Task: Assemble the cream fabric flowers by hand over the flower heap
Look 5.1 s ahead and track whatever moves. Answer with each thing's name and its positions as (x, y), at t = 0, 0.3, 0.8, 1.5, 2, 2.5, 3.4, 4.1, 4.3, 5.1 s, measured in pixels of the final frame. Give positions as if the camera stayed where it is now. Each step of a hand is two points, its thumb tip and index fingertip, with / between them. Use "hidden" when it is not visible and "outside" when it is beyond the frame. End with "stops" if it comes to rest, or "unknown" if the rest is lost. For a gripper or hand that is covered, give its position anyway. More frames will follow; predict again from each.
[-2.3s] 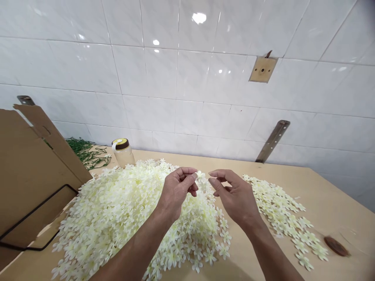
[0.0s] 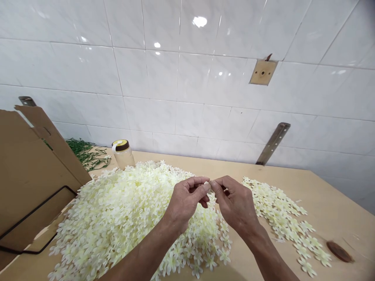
small stack of cream fabric flowers: (209, 184) (210, 185) (197, 177) (196, 176) (205, 183) (207, 183) (208, 182) (210, 184) stops
left hand: (213, 185)/(211, 182) (210, 184)/(211, 181) (197, 175)/(197, 172) (196, 176)/(195, 170) (207, 184)/(205, 178) (208, 180)/(208, 192) (207, 178)/(207, 189) (212, 184)/(213, 191) (210, 184)/(211, 192) (208, 181)/(209, 193)
right hand: (213, 183)/(213, 192) (216, 178)/(216, 191) (221, 174)/(218, 186) (215, 183)/(213, 180) (211, 187)/(208, 185) (215, 186)/(210, 187) (217, 186)/(212, 186) (217, 185)/(212, 186) (214, 185)/(211, 186) (213, 181)/(211, 191)

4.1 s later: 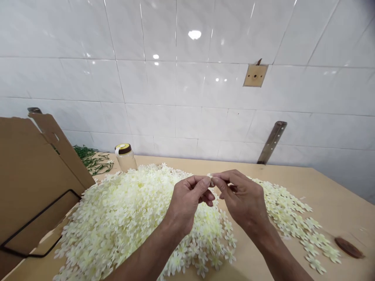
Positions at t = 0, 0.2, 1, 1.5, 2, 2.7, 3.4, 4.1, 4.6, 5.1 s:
small stack of cream fabric flowers: (210, 179) (209, 178) (209, 181) (210, 179) (208, 177) (210, 181) (211, 183) (193, 168) (195, 169) (207, 177)
left hand: (211, 178)/(214, 185) (210, 178)/(211, 186) (208, 176)/(210, 188) (209, 177)/(210, 188) (208, 176)/(209, 185) (209, 177)/(210, 187) (210, 176)/(209, 188) (191, 165)/(191, 174) (192, 167)/(193, 176) (206, 176)/(205, 185)
right hand: (217, 179)/(212, 180) (214, 179)/(212, 181) (213, 176)/(212, 186) (214, 177)/(213, 185) (211, 177)/(210, 181) (213, 175)/(214, 184) (216, 174)/(214, 188) (240, 162)/(231, 175) (206, 181)/(204, 183) (211, 179)/(208, 178)

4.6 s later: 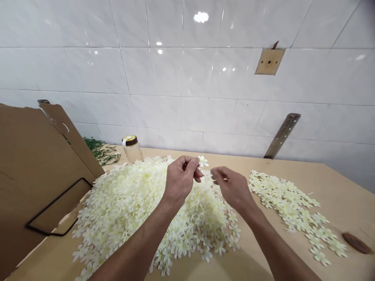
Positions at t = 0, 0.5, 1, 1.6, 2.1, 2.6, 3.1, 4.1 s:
small stack of cream fabric flowers: (202, 162) (214, 170) (218, 172) (216, 175) (217, 176) (220, 173) (216, 177) (216, 173)
left hand: (199, 160)/(199, 169) (213, 168)/(211, 178) (215, 171)/(212, 179) (213, 172)/(210, 181) (204, 164)/(203, 171) (207, 166)/(208, 174) (216, 171)/(214, 178) (211, 168)/(212, 175)
right hand: (212, 173)/(210, 175) (218, 172)/(215, 170) (225, 166)/(215, 173) (218, 177)/(218, 180) (216, 173)/(218, 187) (221, 169)/(224, 185) (217, 175)/(218, 184) (213, 175)/(211, 178)

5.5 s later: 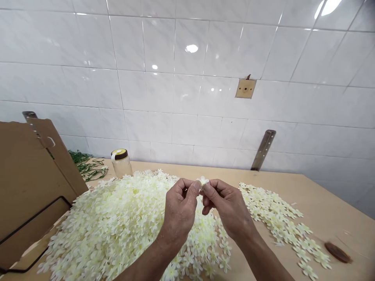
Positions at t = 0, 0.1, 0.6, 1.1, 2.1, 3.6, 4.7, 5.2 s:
small stack of cream fabric flowers: (203, 182) (203, 183) (205, 186) (202, 186) (190, 178) (203, 185) stops
left hand: (200, 182)/(199, 194) (200, 183)/(199, 194) (202, 181)/(204, 191) (201, 182)/(201, 192) (189, 173)/(189, 182) (204, 182)/(203, 193) (207, 185)/(208, 194) (206, 184)/(208, 191)
right hand: (204, 185)/(202, 195) (205, 184)/(202, 194) (209, 182)/(210, 198) (209, 180)/(208, 189) (211, 179)/(209, 185) (207, 185)/(205, 192) (212, 186)/(208, 191) (211, 186)/(207, 189)

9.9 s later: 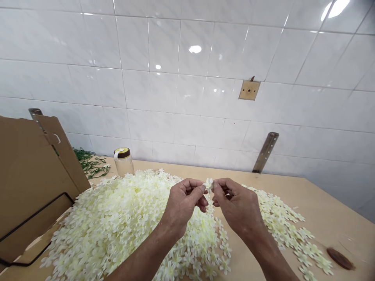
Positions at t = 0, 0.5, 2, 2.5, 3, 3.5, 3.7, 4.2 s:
small stack of cream fabric flowers: (208, 185) (198, 177) (206, 186) (207, 186) (206, 184) (200, 180) (201, 180) (205, 184)
left hand: (208, 187)/(205, 190) (197, 178)/(196, 181) (206, 184)/(206, 191) (208, 188)/(207, 192) (206, 187)/(205, 190) (202, 183)/(200, 186) (202, 184)/(201, 187) (207, 189)/(207, 192)
right hand: (215, 185)/(212, 190) (217, 182)/(215, 189) (214, 188)/(208, 189) (215, 187)/(209, 189) (215, 183)/(212, 187) (220, 181)/(219, 186) (216, 186)/(213, 190) (208, 186)/(207, 186)

